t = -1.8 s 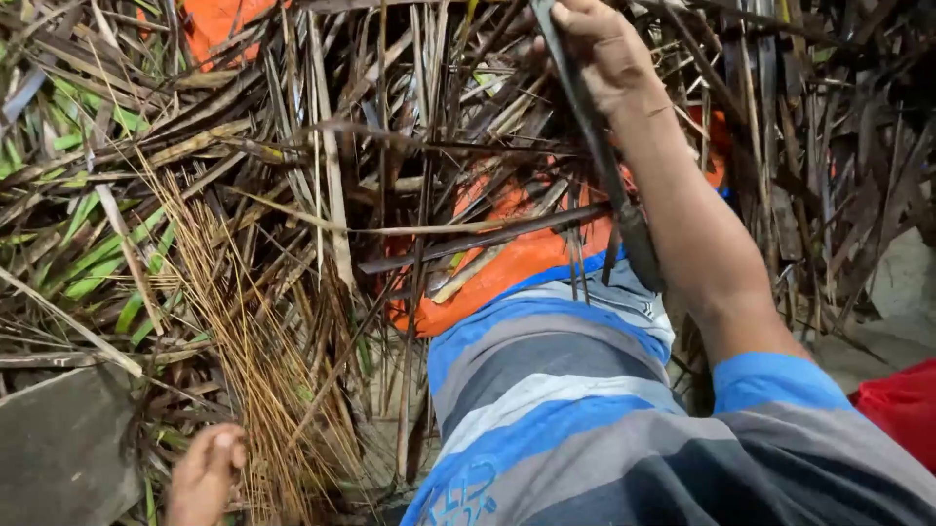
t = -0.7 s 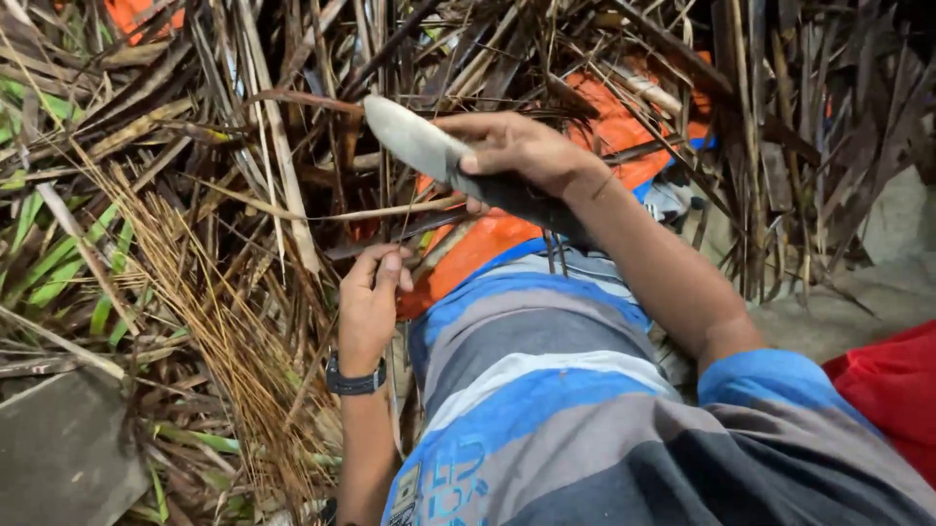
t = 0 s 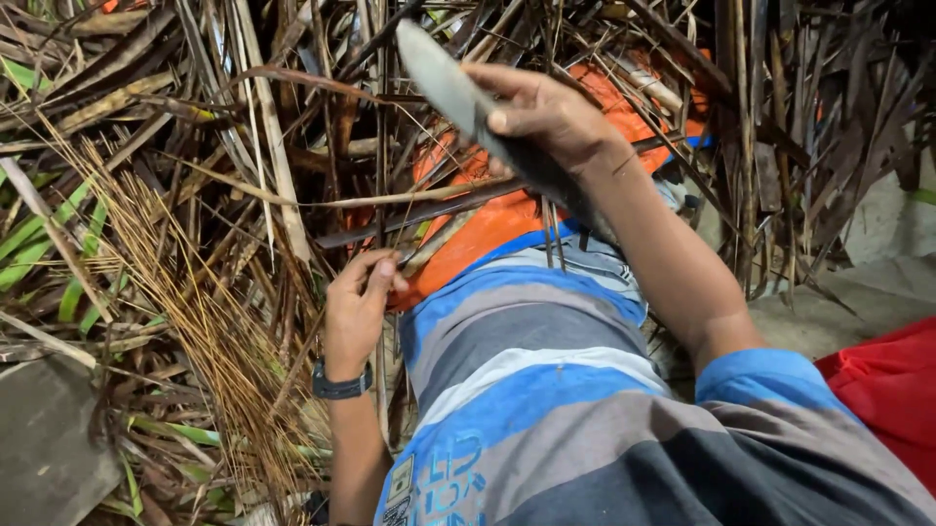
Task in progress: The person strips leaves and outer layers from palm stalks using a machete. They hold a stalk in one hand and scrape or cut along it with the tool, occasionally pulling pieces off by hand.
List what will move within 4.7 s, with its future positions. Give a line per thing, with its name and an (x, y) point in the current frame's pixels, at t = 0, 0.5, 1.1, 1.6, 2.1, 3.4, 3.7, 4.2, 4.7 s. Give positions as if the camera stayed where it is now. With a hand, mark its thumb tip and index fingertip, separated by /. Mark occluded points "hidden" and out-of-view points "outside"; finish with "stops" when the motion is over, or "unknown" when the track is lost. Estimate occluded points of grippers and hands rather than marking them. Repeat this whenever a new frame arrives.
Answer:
machete: (507, 142) (515, 144) (549, 111) (577, 103) (621, 109) (574, 111) (620, 119) (506, 185) (495, 178)
thin palm leaf midrib: (382, 183) (385, 180) (386, 198) (383, 213) (365, 249) hidden hidden hidden hidden
left hand: (391, 262)/(400, 255) (398, 266)/(414, 269) (375, 304)/(390, 305) (352, 334)/(369, 334) (302, 368)/(317, 368) (246, 332)/(257, 324) (141, 359)/(169, 359) (269, 238)/(268, 226) (417, 240)/(436, 215)
right hand: (487, 135)/(446, 72) (500, 137)/(457, 77) (530, 85)/(496, 16) (554, 56)/outside (602, 8)/outside (552, 65)/outside (599, 29)/outside (481, 157)/(442, 110) (474, 161)/(440, 111)

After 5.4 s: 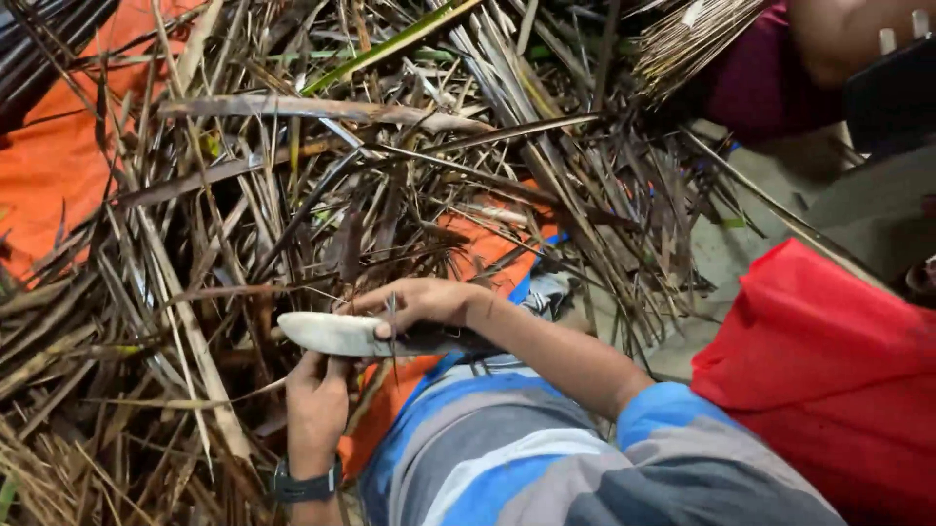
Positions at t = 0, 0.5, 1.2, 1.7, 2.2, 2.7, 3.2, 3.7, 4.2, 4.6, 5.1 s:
machete: (402, 340) (408, 290) (397, 304) (407, 271) (391, 305) (390, 331) (395, 296) (449, 214) (398, 343) (425, 235) (402, 350)
thin palm leaf midrib: (345, 278) (305, 301) (296, 306) (339, 313) (286, 326) (295, 334) (305, 342) (313, 350) (324, 313) (335, 338) (365, 338)
left hand: (343, 347)/(353, 334) (306, 360)/(319, 356) (294, 363)/(310, 362) (323, 376)/(342, 380) (287, 381)/(302, 379) (320, 376)/(335, 373) (329, 376)/(343, 374) (313, 443)/(327, 441) (344, 384)/(352, 379) (333, 415)/(348, 423) (360, 417)/(350, 408)
right hand: (377, 334)/(339, 317) (368, 270)/(334, 248) (360, 287)/(329, 268) (374, 247)/(348, 233) (361, 287)/(321, 265) (362, 320)/(330, 298) (371, 287)/(342, 263) (413, 179)/(393, 146) (364, 345)/(333, 331) (385, 209)/(360, 179) (367, 349)/(341, 339)

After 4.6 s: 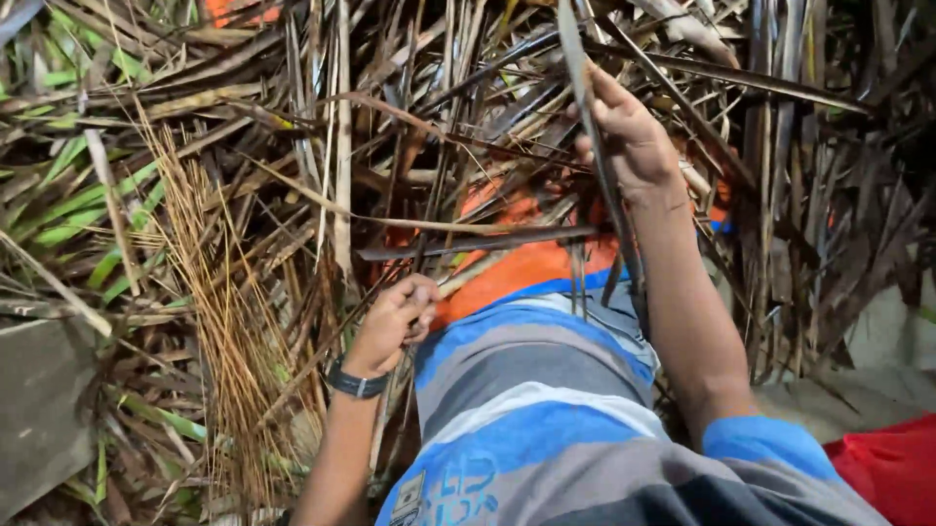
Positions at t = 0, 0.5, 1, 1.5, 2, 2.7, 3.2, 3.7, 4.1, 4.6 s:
machete: (604, 161) (509, 263) (643, 166) (526, 246) (574, 173) (572, 197) stops
thin palm leaf midrib: (461, 219) (491, 235) (524, 252) (430, 207) (194, 241) hidden hidden hidden hidden hidden
long dark brown palm leaflet: hidden hidden hidden hidden hidden hidden (767, 88) (744, 150) (641, 41) (610, 31)
left hand: (427, 288)/(436, 302) (447, 303)/(444, 290) (441, 301)/(442, 326) (438, 271)/(452, 277) (229, 338)/(239, 333) (373, 191)/(354, 178) (438, 222)/(419, 200) (457, 222)/(443, 198) (586, 155)/(588, 148) (530, 222)/(544, 244)
right hand: (591, 112)/(578, 63) (493, 248)/(466, 223) (638, 111)/(636, 80) (496, 223)/(474, 198) (544, 103)/(534, 72) (598, 107)/(588, 96) (732, 119)/(747, 98) (796, 72)/(794, 54) (648, 66)/(655, 36) (639, 15)/outside

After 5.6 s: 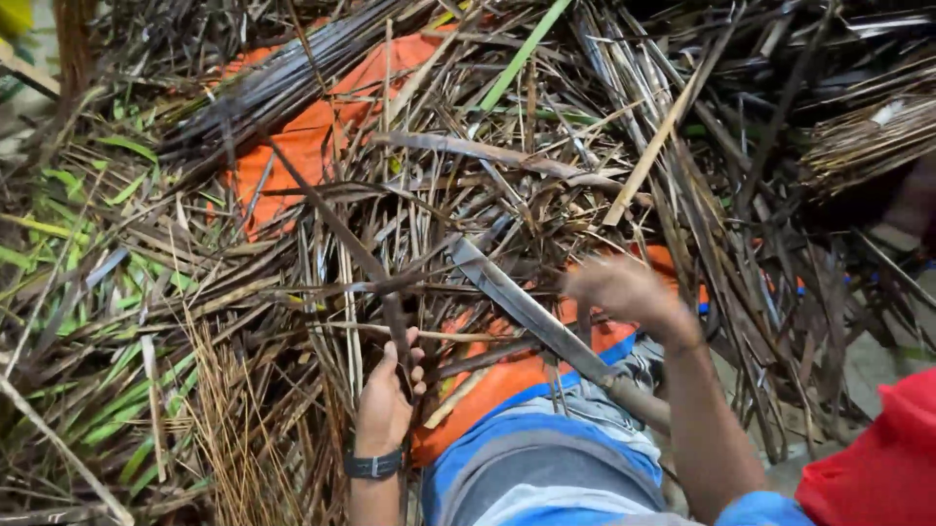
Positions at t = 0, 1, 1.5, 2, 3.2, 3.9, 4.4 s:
machete: (541, 321) (522, 306) (525, 304) (561, 329) (470, 354) (516, 282) (507, 283)
long dark brown palm leaflet: (358, 256) (273, 202) (330, 202) (500, 199) (440, 262) (492, 226) (498, 219)
left hand: (388, 345)/(415, 330) (332, 315)/(346, 316) (367, 283)/(371, 284) (478, 296)/(499, 304) (414, 350)/(401, 368) (448, 376)/(446, 399) (429, 347)/(436, 337)
right hand: (596, 298)/(567, 290) (513, 327)/(520, 287) (529, 316)/(526, 310) (542, 275)/(530, 284) (467, 346)/(437, 326) (503, 265)/(485, 242) (501, 256)/(484, 237)

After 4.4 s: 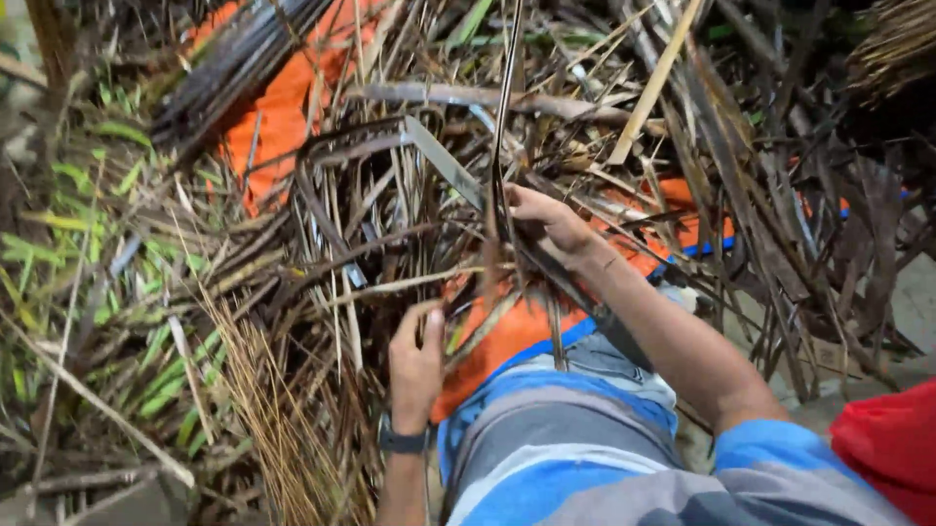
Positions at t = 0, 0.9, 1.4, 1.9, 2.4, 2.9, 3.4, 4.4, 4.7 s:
machete: (515, 237) (483, 304) (505, 275) (506, 268) (505, 300) (549, 213) (529, 225) (515, 249) (482, 313)
long dark brown palm leaflet: (497, 168) (437, 146) (437, 203) (464, 167) (507, 159) (506, 187) (515, 201) (503, 197) (505, 195)
left hand: (435, 315)/(443, 302) (426, 302)/(431, 312) (458, 335)/(461, 327) (442, 313)/(448, 324) (435, 302)/(445, 301) (391, 341)/(395, 333) (395, 347)/(404, 344) (404, 332)/(405, 323) (417, 319)/(418, 320)
right hand: (504, 209)/(485, 190) (467, 297)/(427, 266) (477, 267)/(444, 223) (485, 258)/(456, 226) (473, 291)/(443, 261) (514, 182)/(504, 146) (502, 205)/(482, 153) (500, 244)/(472, 194) (469, 314)/(432, 272)

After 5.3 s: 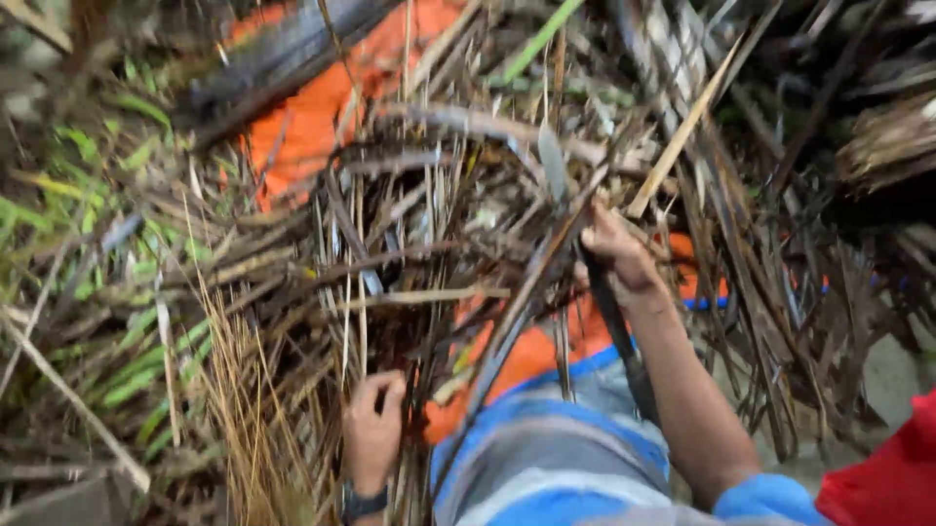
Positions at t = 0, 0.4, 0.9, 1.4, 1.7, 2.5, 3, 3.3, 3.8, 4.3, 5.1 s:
machete: (597, 278) (576, 273) (502, 361) (553, 308) (589, 260) (516, 346) (523, 313) (489, 346) (471, 334) (502, 272) (476, 309)
long dark brown palm leaflet: (544, 256) (556, 227) (529, 209) (533, 233) (555, 212) (516, 206) (450, 186) (445, 278) (444, 280) (435, 301) (420, 315)
left hand: (395, 385)/(399, 381) (416, 382)/(421, 380) (434, 366)/(441, 373) (443, 393)/(456, 399) (445, 384)/(458, 398) (464, 337)/(475, 328) (409, 361)/(426, 362) (420, 348)/(422, 331) (430, 345)/(443, 360) (421, 401)/(438, 405) (390, 390)/(396, 378)
right hand: (580, 241)/(571, 199) (558, 262)/(538, 222) (491, 362)/(449, 325) (531, 284)/(515, 261) (569, 233)/(560, 178) (503, 337)/(479, 307) (512, 310)/(477, 272) (471, 341)/(447, 300) (477, 337)/(444, 298) (508, 281)/(476, 233) (468, 307)/(438, 270)

